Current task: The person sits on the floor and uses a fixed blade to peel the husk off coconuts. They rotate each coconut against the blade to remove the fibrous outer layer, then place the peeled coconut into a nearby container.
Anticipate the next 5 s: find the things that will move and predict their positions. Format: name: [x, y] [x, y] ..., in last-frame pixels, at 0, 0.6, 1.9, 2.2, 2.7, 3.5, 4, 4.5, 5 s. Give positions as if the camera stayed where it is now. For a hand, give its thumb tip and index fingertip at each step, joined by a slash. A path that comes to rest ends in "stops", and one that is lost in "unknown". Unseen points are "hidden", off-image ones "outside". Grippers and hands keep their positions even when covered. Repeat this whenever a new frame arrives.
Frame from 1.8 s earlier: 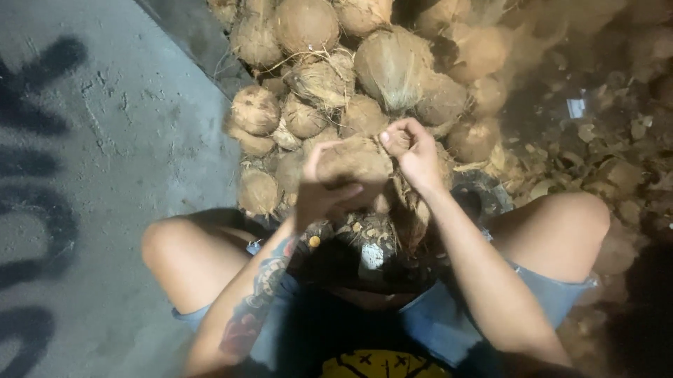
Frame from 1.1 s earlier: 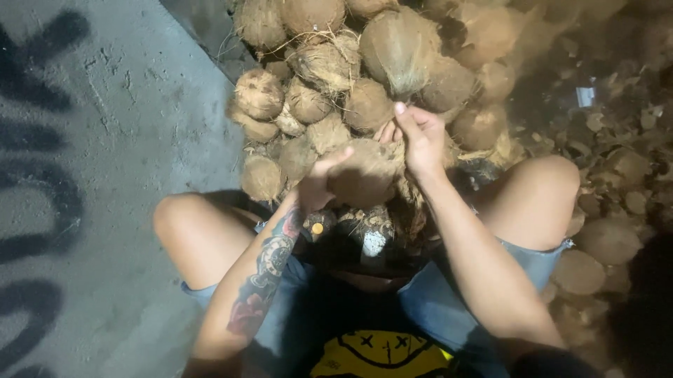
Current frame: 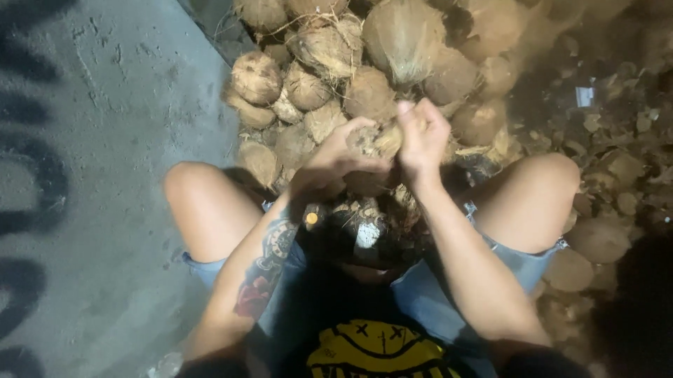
brown fibrous coconut: [365, 160] [365, 141] [379, 158] [389, 151] [389, 158] [381, 159] [384, 157] [330, 132] [347, 135]
tuft of coconut husk: [389, 139] [373, 116] [438, 99] [478, 93] [481, 86] [507, 88] [529, 101] [475, 119] hidden
left hand: [398, 176]/[381, 122] [376, 148]/[361, 98] [391, 158]/[379, 122] [388, 161]/[375, 115] [383, 162]/[397, 120] [392, 169]/[389, 121] [390, 168]/[382, 122] [296, 122]/[327, 111] [358, 148]/[318, 109]
right hand: [398, 106]/[404, 123] [365, 140]/[372, 102] [421, 108]/[422, 123] [460, 107]/[448, 122] [463, 106]/[461, 124] [490, 91]/[456, 131] [578, 89]/[543, 108] [462, 143]/[496, 142] [409, 167]/[419, 167]

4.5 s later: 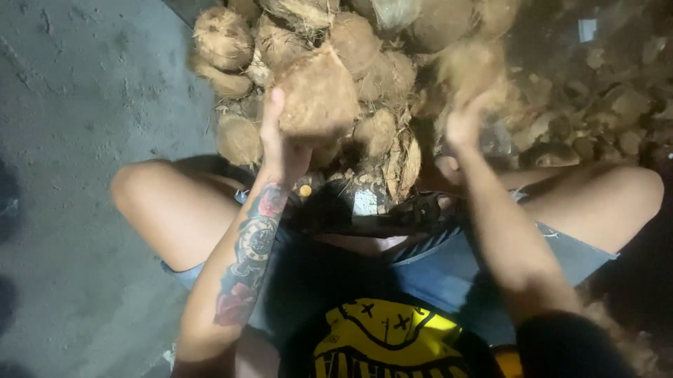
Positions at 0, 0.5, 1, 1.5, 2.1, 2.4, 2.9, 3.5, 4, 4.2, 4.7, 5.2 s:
brown fibrous coconut: [314, 100] [334, 101] [358, 130] [356, 123] [363, 138] [359, 131] [361, 133] [357, 130] [351, 119] [365, 136] [363, 134] [414, 101]
left hand: [274, 92]/[308, 76] [347, 115]/[298, 73] [359, 109]/[327, 102] [357, 97]/[335, 100] [369, 109]/[341, 110] [359, 105]/[338, 101] [358, 109]/[338, 98] [353, 133]/[335, 94] [327, 99]/[345, 92] [354, 120]/[362, 90] [360, 119]/[352, 91] [365, 90]/[368, 62]
right hand: [460, 98]/[496, 93] [404, 130]/[414, 129] [382, 117]/[392, 119] [371, 126]/[373, 107] [419, 81]/[430, 86] [413, 156]/[419, 144] [393, 102]/[391, 98] [418, 106]/[422, 108] [398, 111]/[397, 121] [469, 68]/[469, 77] [409, 139]/[423, 142] [453, 83]/[440, 56]

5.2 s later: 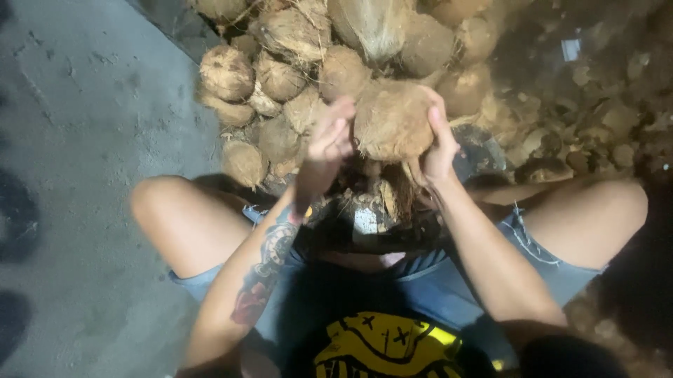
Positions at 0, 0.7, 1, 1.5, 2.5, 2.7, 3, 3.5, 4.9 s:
brown fibrous coconut: [393, 120] [347, 151] [349, 148] [346, 143] [349, 151] [349, 152] [342, 148] [344, 146] [350, 143]
left hand: [345, 112]/[349, 87] [338, 119]/[338, 117] [356, 126]/[345, 119] [342, 117]/[332, 109] [350, 129]/[338, 118] [347, 127]/[334, 117] [341, 123]/[330, 112] [349, 128]/[337, 114] [350, 127]/[336, 125]
right hand: [426, 103]/[415, 79] [352, 165]/[346, 131] [364, 154]/[375, 155] [439, 86]/[441, 91] [350, 157]/[358, 153] [357, 148]/[365, 149] [408, 113]/[413, 115] [370, 133]/[381, 140] [358, 157]/[357, 149]

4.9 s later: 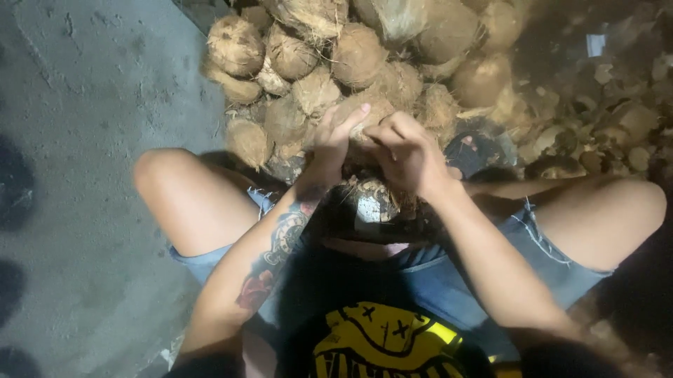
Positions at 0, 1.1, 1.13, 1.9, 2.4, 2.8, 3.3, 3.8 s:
left hand: [363, 112]/[348, 109] [371, 107]/[346, 102] [371, 108]/[346, 102] [348, 109]/[335, 94] [374, 122]/[353, 97] [352, 106]/[335, 108] [356, 100]/[329, 107] [360, 108]/[339, 101]
right hand: [370, 145]/[370, 136] [404, 106]/[406, 111] [411, 105]/[409, 109] [418, 95]/[423, 102] [393, 112]/[384, 102] [372, 139]/[377, 128] [432, 90]/[433, 95] [380, 107]/[382, 94]

